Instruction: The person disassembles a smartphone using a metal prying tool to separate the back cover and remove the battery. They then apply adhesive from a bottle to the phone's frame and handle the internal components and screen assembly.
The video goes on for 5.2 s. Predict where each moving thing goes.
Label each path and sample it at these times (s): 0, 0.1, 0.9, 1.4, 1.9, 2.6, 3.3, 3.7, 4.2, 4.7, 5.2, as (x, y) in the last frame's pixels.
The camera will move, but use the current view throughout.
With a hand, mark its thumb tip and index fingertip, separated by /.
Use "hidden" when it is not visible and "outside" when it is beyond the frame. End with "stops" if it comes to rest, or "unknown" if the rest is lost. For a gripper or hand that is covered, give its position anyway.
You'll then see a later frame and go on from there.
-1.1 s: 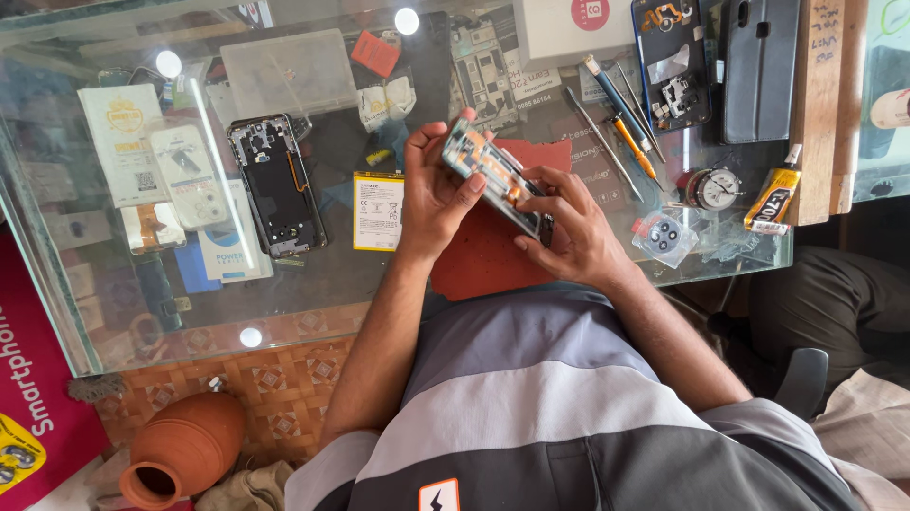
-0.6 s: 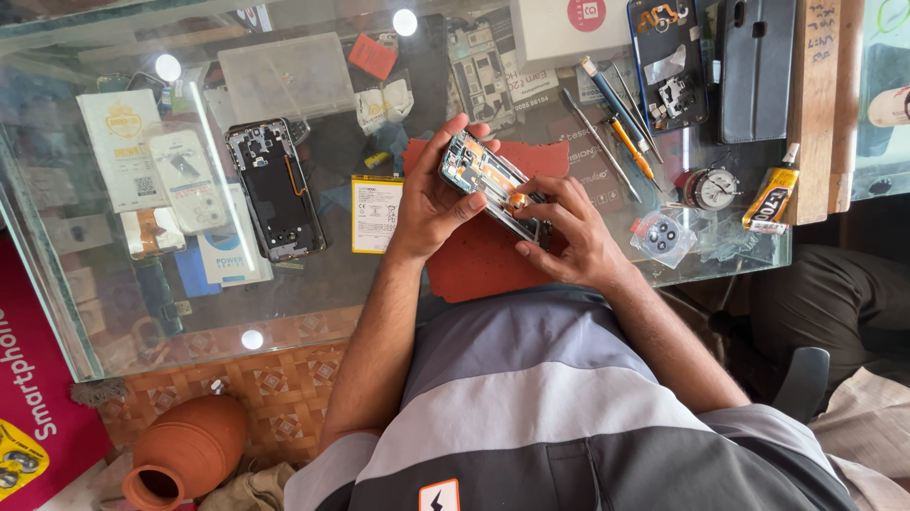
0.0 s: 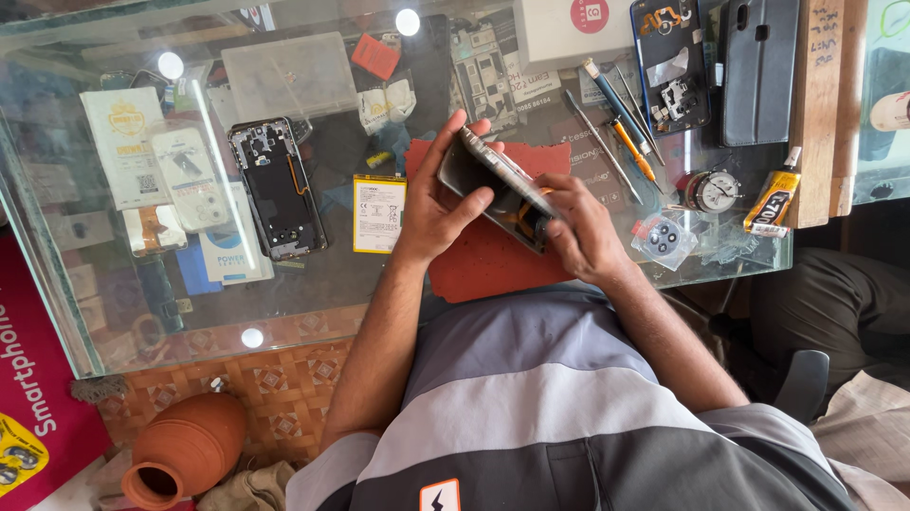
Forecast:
phone mid-frame: (508, 173) (523, 164) (561, 137) (624, 116) (550, 137) (487, 141) (497, 138) (464, 143) (417, 123) (473, 160) (430, 150)
phone screen panel with orange flex cable: (483, 196) (491, 194) (466, 203) (418, 195) (411, 133) (419, 82) stops
left hand: (487, 194)/(458, 116) (477, 182)/(452, 116) (439, 178)/(427, 132) (392, 164)/(362, 116) (412, 110)/(380, 83) (491, 148)/(485, 133) (503, 152)/(495, 126) (465, 144)/(460, 131) (417, 125)/(411, 103) (468, 150)/(460, 143) (420, 143)/(411, 132)
right hand: (550, 220)/(548, 198) (569, 203)/(566, 186) (603, 185)/(595, 173) (645, 173)/(634, 158) (600, 188)/(581, 168) (512, 241)/(515, 216) (523, 244)/(521, 240) (535, 231)/(556, 240) (626, 208)/(632, 187) (701, 162)/(722, 144) (848, 116)/outside

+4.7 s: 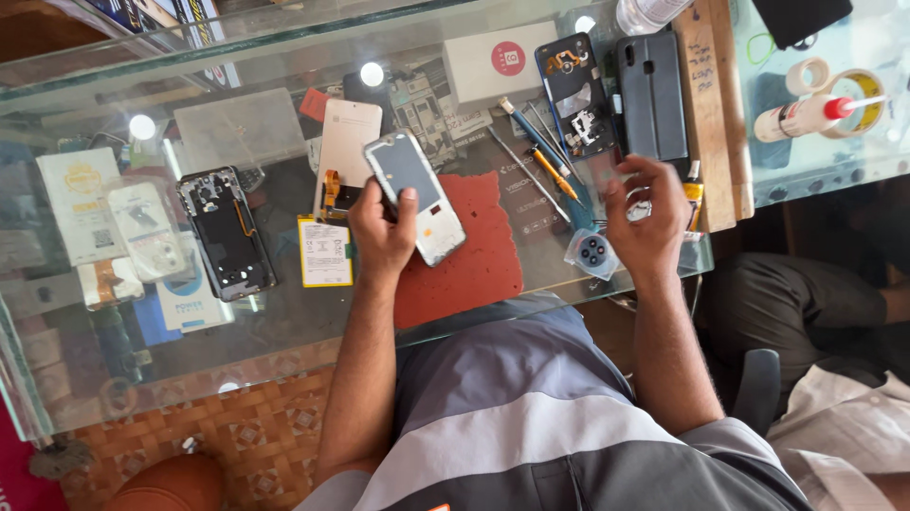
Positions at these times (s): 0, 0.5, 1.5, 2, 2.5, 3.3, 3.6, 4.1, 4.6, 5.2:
phone mid-frame: (414, 197) (372, 191) (421, 235) stops
white squeeze bottle with red cap: (799, 118) (799, 118) (482, 205) (464, 196) (464, 196) (464, 195) (464, 195) (472, 197) (466, 195) (473, 204)
left hand: (407, 189)/(401, 183) (361, 187)/(352, 177) (411, 204)/(397, 170) stops
right hand: (621, 182)/(636, 165) (749, 131)/(832, 119) (480, 217)/(489, 183) (466, 209)/(472, 173) (466, 208)/(472, 173) (464, 207)/(470, 171) (463, 206)/(471, 172) (470, 208)/(478, 175) (465, 207)/(473, 172) (470, 215)/(479, 181)

